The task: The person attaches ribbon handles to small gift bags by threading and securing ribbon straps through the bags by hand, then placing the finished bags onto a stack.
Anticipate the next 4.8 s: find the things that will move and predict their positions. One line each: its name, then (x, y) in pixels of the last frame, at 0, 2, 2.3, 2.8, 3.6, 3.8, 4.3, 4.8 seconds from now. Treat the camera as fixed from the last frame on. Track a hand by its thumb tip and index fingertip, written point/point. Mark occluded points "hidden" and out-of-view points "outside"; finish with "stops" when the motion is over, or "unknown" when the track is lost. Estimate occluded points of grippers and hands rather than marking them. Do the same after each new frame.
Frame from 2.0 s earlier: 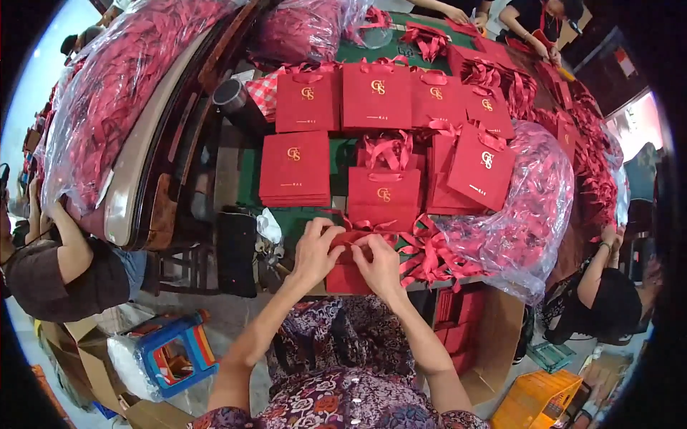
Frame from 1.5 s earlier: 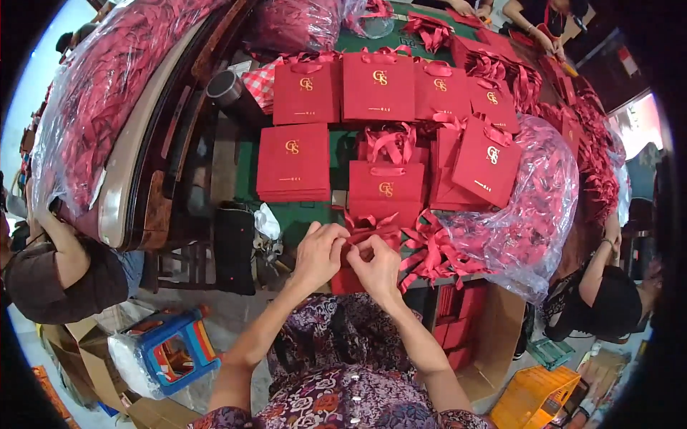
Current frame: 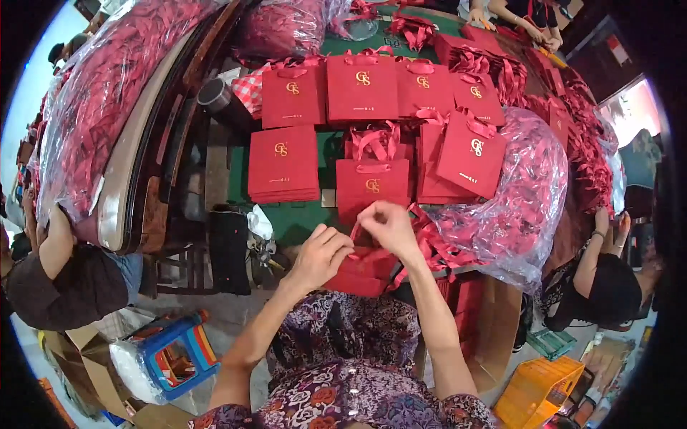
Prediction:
red gift bag with gold logo: (361, 268) (358, 275) (348, 216) (374, 199) stops
red gift bag with gold logo: (282, 158) (282, 158) (282, 158) (282, 158) (284, 163) (288, 164) (336, 262) (342, 266)
red ribbon handle: (356, 231) (370, 215) (342, 146) (375, 155) (375, 155) (375, 155) hidden hidden
red ribbon handle: hidden hidden hidden hidden (393, 253) (394, 258) (391, 271) (390, 262)
left hand: (348, 250)/(347, 246) (343, 267)/(334, 235) (334, 220)/(319, 188) (358, 198)/(326, 169) (288, 203)/(291, 171) (284, 200)/(294, 179) (330, 298)/(337, 290) (343, 264)/(337, 234)
right hand: (359, 224)/(358, 225) (382, 190)/(381, 193) (414, 174)/(418, 158) (395, 243)/(396, 235) (393, 237)/(396, 233) (395, 233)/(397, 227) (344, 290)/(340, 283) (344, 278)/(347, 274)

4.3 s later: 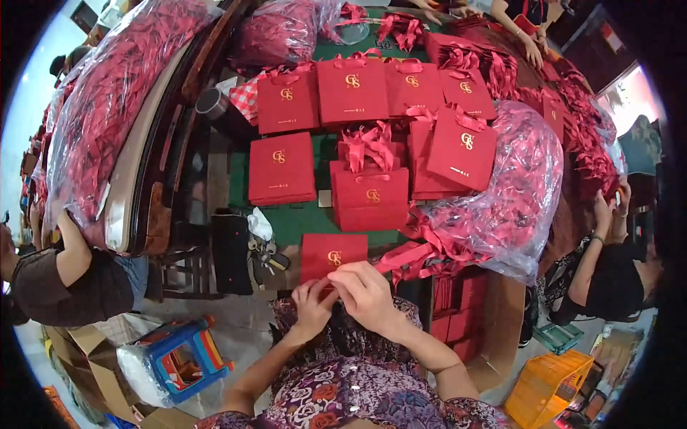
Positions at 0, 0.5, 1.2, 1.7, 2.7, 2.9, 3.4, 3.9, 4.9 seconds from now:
red gift bag with gold logo: (334, 262) (340, 265) (342, 271) (345, 275) (351, 276) (346, 275) (345, 270) (338, 267) (330, 269)
red ribbon handle: (384, 266) (386, 258) (398, 250) (399, 250) (368, 278) (360, 259) (372, 279) (359, 261) (375, 245)
left hand: (330, 297)/(336, 288) (342, 263)/(334, 234) (342, 258)/(344, 248) (342, 257)/(344, 248) (356, 274)/(354, 268) (355, 270)/(348, 263) (347, 245)/(343, 236) (345, 279)/(346, 278) (318, 252)/(317, 232)
right hand: (340, 286)/(335, 278) (342, 275)/(344, 271) (355, 253)/(362, 253) (354, 250)/(362, 247) (360, 256)/(360, 256) (369, 232)/(368, 235) (358, 274)/(367, 276) (366, 231)/(372, 235) (336, 259)/(338, 254)

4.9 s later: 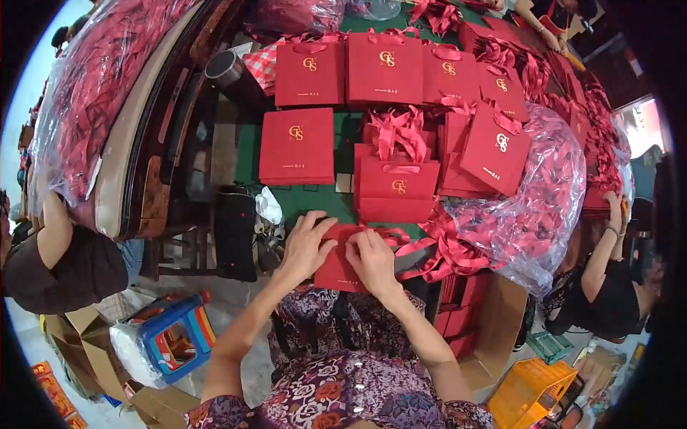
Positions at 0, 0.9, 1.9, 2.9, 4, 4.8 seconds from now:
red gift bag with gold logo: (342, 257) (351, 261) (356, 270) (360, 277) (354, 280) (353, 285)
red ribbon handle: (393, 236) (372, 233) (363, 271) (360, 242) (359, 245) (377, 224)
left hand: (331, 238)/(332, 217) (330, 247)/(336, 238) (346, 263)/(345, 259) (353, 260)/(350, 256) (356, 242)/(352, 239) (342, 292)/(331, 247)
right hand: (349, 248)/(353, 242) (343, 246)/(354, 243) (353, 250)/(354, 248) (369, 226)/(370, 227) (365, 236)/(363, 231) (396, 199)/(393, 199)

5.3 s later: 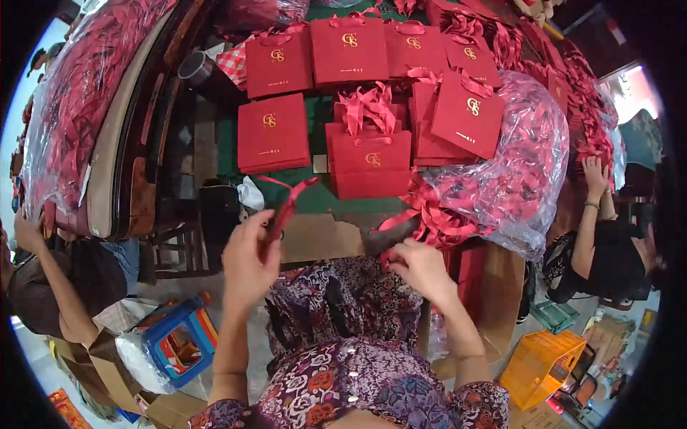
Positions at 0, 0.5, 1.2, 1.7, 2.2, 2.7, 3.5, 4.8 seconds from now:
red gift bag with gold logo: (273, 233) (333, 241) (344, 247) (345, 246) (349, 250) (353, 248) (358, 247) (333, 237)
red ribbon handle: (292, 190) (340, 197) (336, 194) (333, 198) (333, 200) (332, 202) (339, 215) (332, 193)
red ribbon handle: (389, 256) (385, 252) (393, 217) (394, 217) (393, 217) (363, 230) (361, 223) (356, 249)
left hand: (271, 242)/(265, 215) (372, 265)/(368, 236) (342, 242)/(348, 211) (341, 233)/(345, 222) (344, 235)/(350, 226) (353, 239)/(349, 232) (360, 248)/(355, 244) (335, 265)/(334, 264)
right hand: (394, 260)/(396, 251) (397, 267)/(399, 261) (376, 233)/(374, 228) (361, 234)/(365, 231) (356, 231)/(361, 231) (365, 229)/(366, 228) (362, 215)/(359, 213) (372, 223)/(376, 215)

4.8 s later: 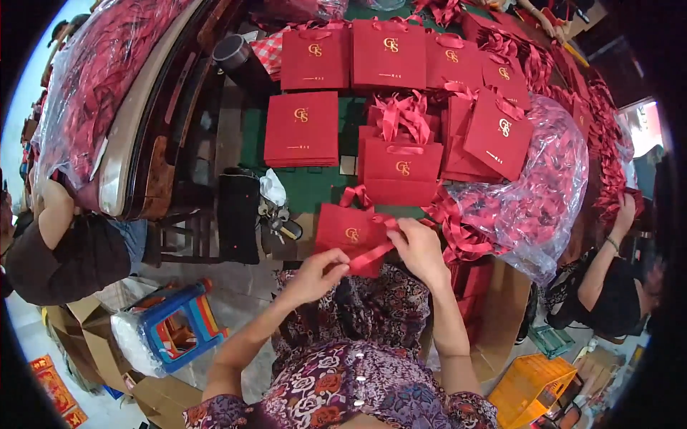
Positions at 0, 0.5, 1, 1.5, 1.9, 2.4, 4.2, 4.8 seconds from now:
red gift bag with gold logo: (350, 240) (348, 237) (346, 242) (348, 247) (348, 251) (358, 249) (357, 260) (357, 256)
red ribbon handle: (355, 196) (355, 196) (354, 198) (356, 199) (355, 201) (351, 198) (352, 210) (353, 211)
red ribbon handle: (372, 254) (378, 228) (395, 223) (395, 222) (394, 225) (378, 215) (361, 224) (358, 218)
left hand: (350, 269)/(349, 268) (340, 246)/(330, 234) (333, 225)/(332, 206) (334, 230)/(339, 223) (333, 230)/(336, 226) (334, 230)/(335, 225) (350, 226)/(340, 215) (356, 221)/(353, 217)
right hand: (391, 230)/(395, 223) (342, 256)/(342, 242) (350, 232)/(355, 226) (349, 232)/(354, 229) (347, 235)/(352, 233) (344, 234)/(349, 233) (367, 217)/(374, 215) (365, 217)/(364, 208)

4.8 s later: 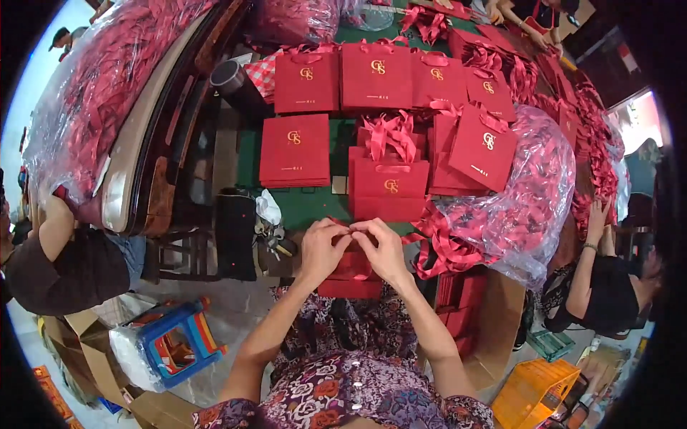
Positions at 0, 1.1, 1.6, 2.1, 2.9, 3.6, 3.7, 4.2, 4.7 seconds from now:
red gift bag with gold logo: (351, 270) (366, 294) (395, 195) stops
red gift bag with gold logo: (295, 147) (295, 147) (295, 147) (295, 147) (319, 222) (345, 251) (346, 251) (354, 258) (350, 261)
red ribbon handle: (346, 227) (383, 234) (370, 136) (390, 145) stops
red ribbon handle: (350, 234) (369, 237) (370, 139) (383, 148) stops
left hand: (350, 237)/(347, 233) (341, 280)/(342, 256) (352, 182)/(343, 142) (361, 200)/(341, 165) (311, 243)/(326, 230) (352, 255)/(345, 224) (353, 248)/(344, 215) (353, 247)/(354, 234) (354, 249)/(361, 239)
right hand: (358, 233)/(357, 224) (373, 202)/(375, 202) (439, 185)/(436, 175) (387, 254)/(388, 245) (370, 219)/(372, 214) (381, 232)/(382, 228) (376, 238)/(377, 233) (366, 246)/(371, 245) (363, 247)/(373, 246)

